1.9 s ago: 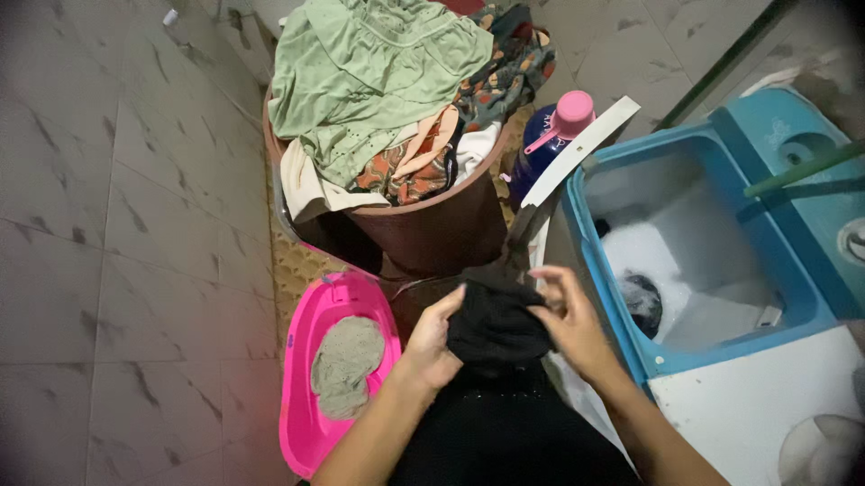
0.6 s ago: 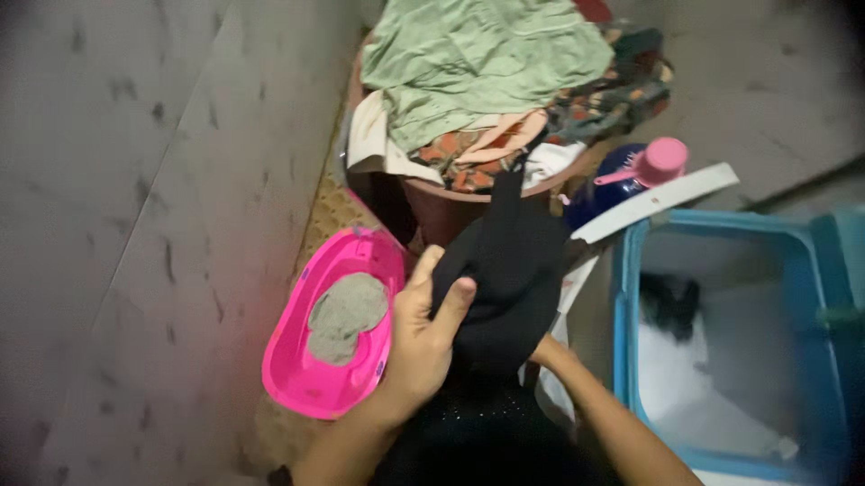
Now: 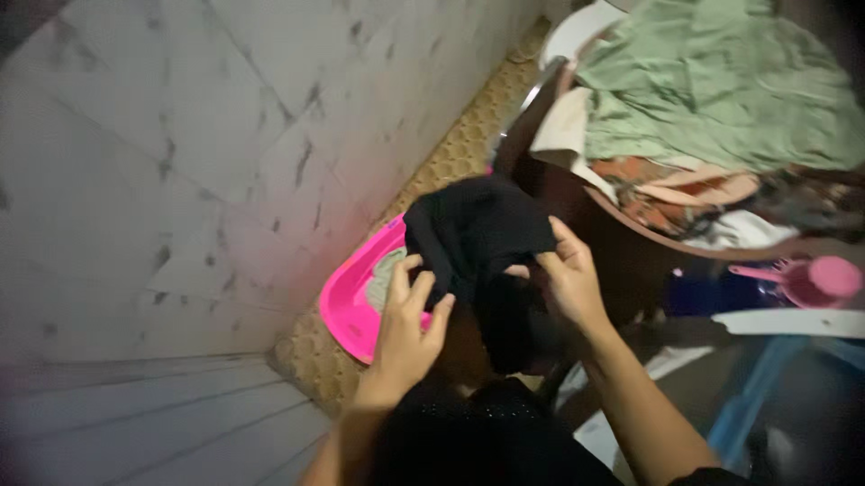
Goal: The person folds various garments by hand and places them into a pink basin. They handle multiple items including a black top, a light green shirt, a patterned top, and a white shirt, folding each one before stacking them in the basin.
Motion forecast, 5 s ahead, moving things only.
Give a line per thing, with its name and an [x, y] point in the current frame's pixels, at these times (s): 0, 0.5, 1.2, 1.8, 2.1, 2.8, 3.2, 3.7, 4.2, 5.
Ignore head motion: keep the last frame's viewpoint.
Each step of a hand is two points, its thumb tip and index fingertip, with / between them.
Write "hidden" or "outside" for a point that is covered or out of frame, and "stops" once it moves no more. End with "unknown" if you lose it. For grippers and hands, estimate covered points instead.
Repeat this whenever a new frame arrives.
black garment: [487, 257] [449, 211] [418, 273] stops
light green garment: [723, 92] [723, 92] [723, 92] [723, 92] [723, 92] [654, 115] [642, 101] [700, 193] [684, 417] [632, 333]
left hand: [448, 298]/[435, 277] [362, 264]/[356, 244] [404, 305]/[413, 278] [599, 315]/[621, 276] [639, 220]/[667, 176] [684, 92]/[712, 43] [683, 106]/[668, 40] [713, 242]/[728, 194] [677, 356]/[683, 376] [601, 293]/[619, 284]
right hand: [531, 250]/[521, 216] [446, 199]/[445, 177] [453, 308]/[461, 276] [629, 338]/[647, 304] [678, 259]/[693, 229] [751, 156]/[761, 122] [643, 219]/[644, 209] [732, 250]/[745, 228] [728, 415]/[731, 400] [699, 353]/[694, 337]

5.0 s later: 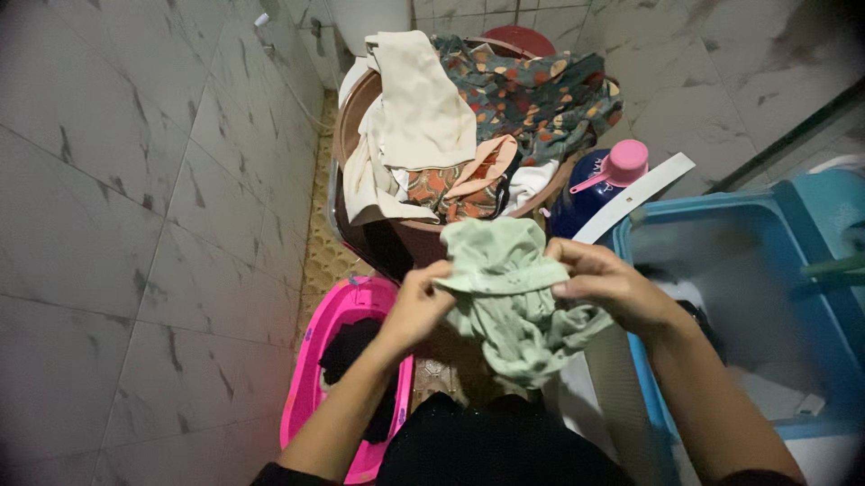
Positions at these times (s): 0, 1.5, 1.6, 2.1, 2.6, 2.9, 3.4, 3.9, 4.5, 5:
light green garment: [516, 300] [492, 325] [517, 326] [493, 324] [490, 355] [457, 325] [496, 310] [490, 332] [494, 311] [521, 334]
left hand: [470, 287]/[481, 269] [482, 296]/[502, 291] [504, 348]/[511, 306] [475, 313]/[500, 285] [458, 350]/[474, 320] [468, 324]/[478, 301] [486, 328]/[473, 303] [467, 308]/[476, 316] [500, 332]/[474, 319] [470, 329]/[473, 318]
right hand: [555, 289]/[548, 277] [531, 327]/[522, 308] [546, 308]/[526, 287] [550, 291]/[567, 269] [609, 291]/[598, 289] [500, 341]/[496, 324] [535, 300]/[516, 299] [516, 331]/[521, 300] [551, 305]/[532, 302] [588, 289]/[563, 300]

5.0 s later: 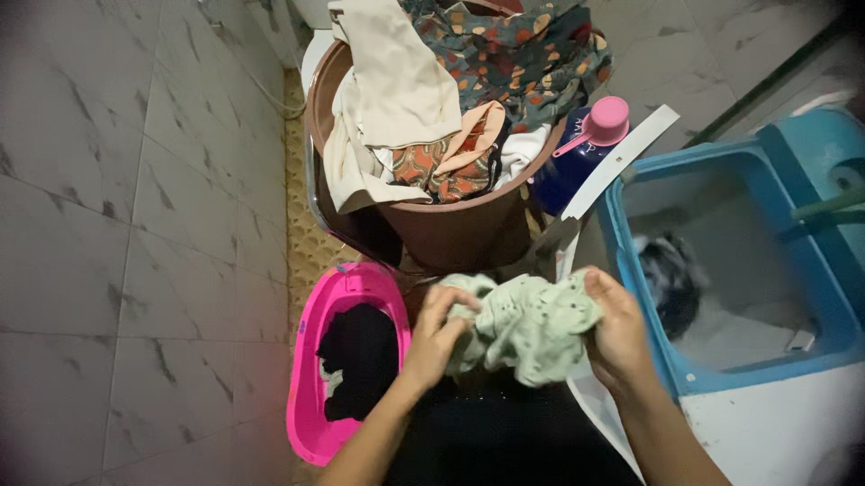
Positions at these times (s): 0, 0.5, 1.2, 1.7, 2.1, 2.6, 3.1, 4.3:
light green garment: [524, 324] [517, 319] [491, 341] [487, 340] [471, 310] [488, 327] [510, 321] [493, 304]
left hand: [472, 324]/[475, 312] [509, 340]/[498, 317] [475, 300]/[499, 301] [457, 301]/[478, 306] [509, 334]/[478, 320] [431, 295]/[453, 284] [494, 342]/[466, 300] [442, 314]/[445, 295]
right hand: [589, 272]/[564, 285] [565, 277]/[551, 272] [497, 343]/[512, 303] [525, 313]/[520, 317] [533, 301]/[536, 306] [537, 326]/[535, 318] [559, 282]/[559, 301] [572, 324]/[578, 304]

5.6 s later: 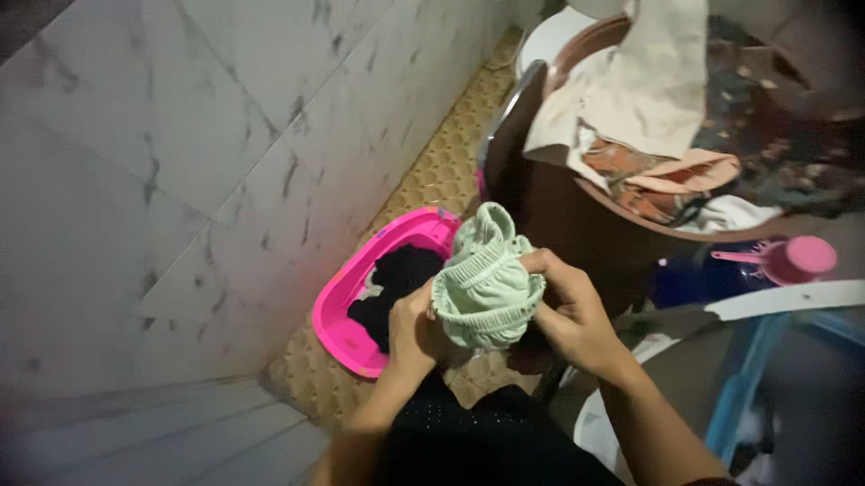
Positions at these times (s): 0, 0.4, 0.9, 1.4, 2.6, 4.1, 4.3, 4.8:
light green garment: [487, 281] [469, 277] [394, 287] stops
dark garment with orange spots: [797, 142] [797, 142] [797, 142] [797, 142] [755, 201] [601, 281] [590, 285] [521, 325]
left hand: [462, 297]/[453, 269] [370, 282]/[375, 249] [375, 295]/[359, 247] [532, 314]/[539, 255] [662, 157]/[709, 111] [564, 328]/[580, 299] [573, 402]/[580, 381] [506, 296]/[525, 281]
right hand: [517, 296]/[509, 280] [453, 288]/[445, 262] [412, 308]/[422, 260] [557, 314]/[586, 276] [715, 223]/[742, 192] [637, 388]/[652, 356] [623, 375]/[627, 343] [551, 343]/[554, 321]

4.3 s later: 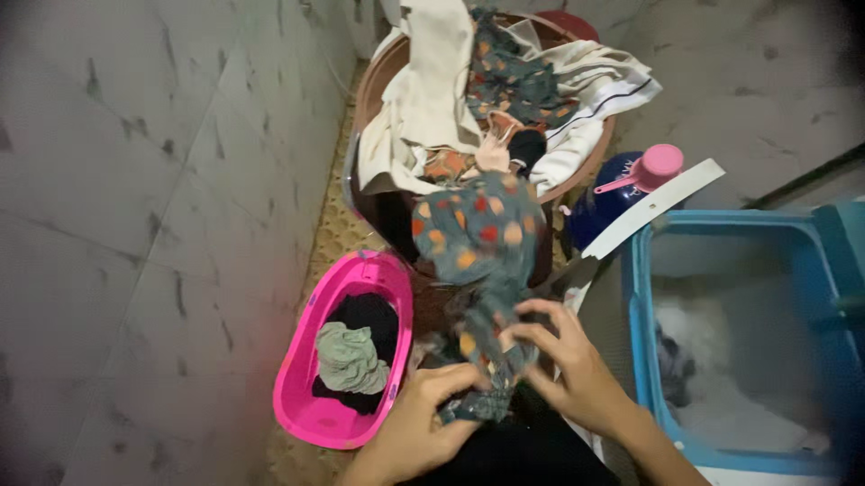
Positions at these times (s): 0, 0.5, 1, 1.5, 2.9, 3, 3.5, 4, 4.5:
dark garment with orange spots: [480, 283] [432, 354] [445, 325] [457, 336] [467, 343] [467, 345] [470, 349] [477, 347] [448, 332]
left hand: [485, 416]/[483, 392] [397, 342]/[405, 320] [396, 351]/[392, 301] [429, 331]/[425, 298] [454, 370]/[441, 348] [445, 347]/[446, 337] [439, 348]/[437, 333] [453, 387]/[461, 341] [436, 323]/[454, 315]
right hand: [526, 360]/[518, 328] [461, 361]/[460, 336] [493, 302]/[477, 284] [493, 346]/[486, 324] [494, 332]/[488, 329] [490, 338]/[483, 332] [506, 333]/[492, 321] [518, 329]/[504, 318] [502, 343]/[513, 300]

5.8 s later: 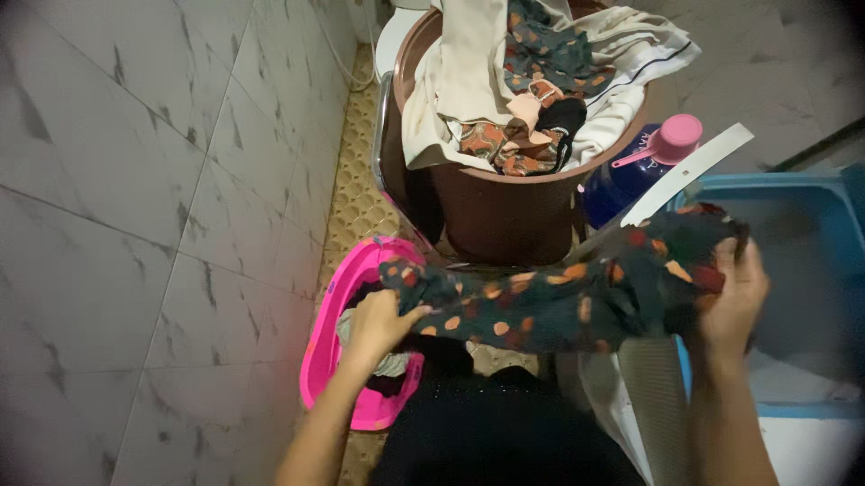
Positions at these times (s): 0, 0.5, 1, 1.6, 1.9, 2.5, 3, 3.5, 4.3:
dark garment with orange spots: [574, 294] [494, 302] [551, 295] [521, 315] [482, 308] [460, 299] [419, 275] [372, 313] [372, 313]
left hand: [430, 311]/[399, 311] [457, 325]/[461, 283] [413, 279]/[430, 271] [480, 346]/[485, 324] [415, 301]/[406, 293] [321, 326]/[311, 305] [360, 320]/[359, 300] [339, 378]/[349, 338] [483, 293]/[480, 246]
right hand: [726, 241]/[704, 240] [536, 310]/[510, 294] [660, 280]/[643, 247] [552, 280]/[538, 277] [548, 305]/[550, 296] [560, 257]/[561, 244] [409, 283]/[381, 257] [389, 342]/[365, 299] [511, 299]/[509, 257]

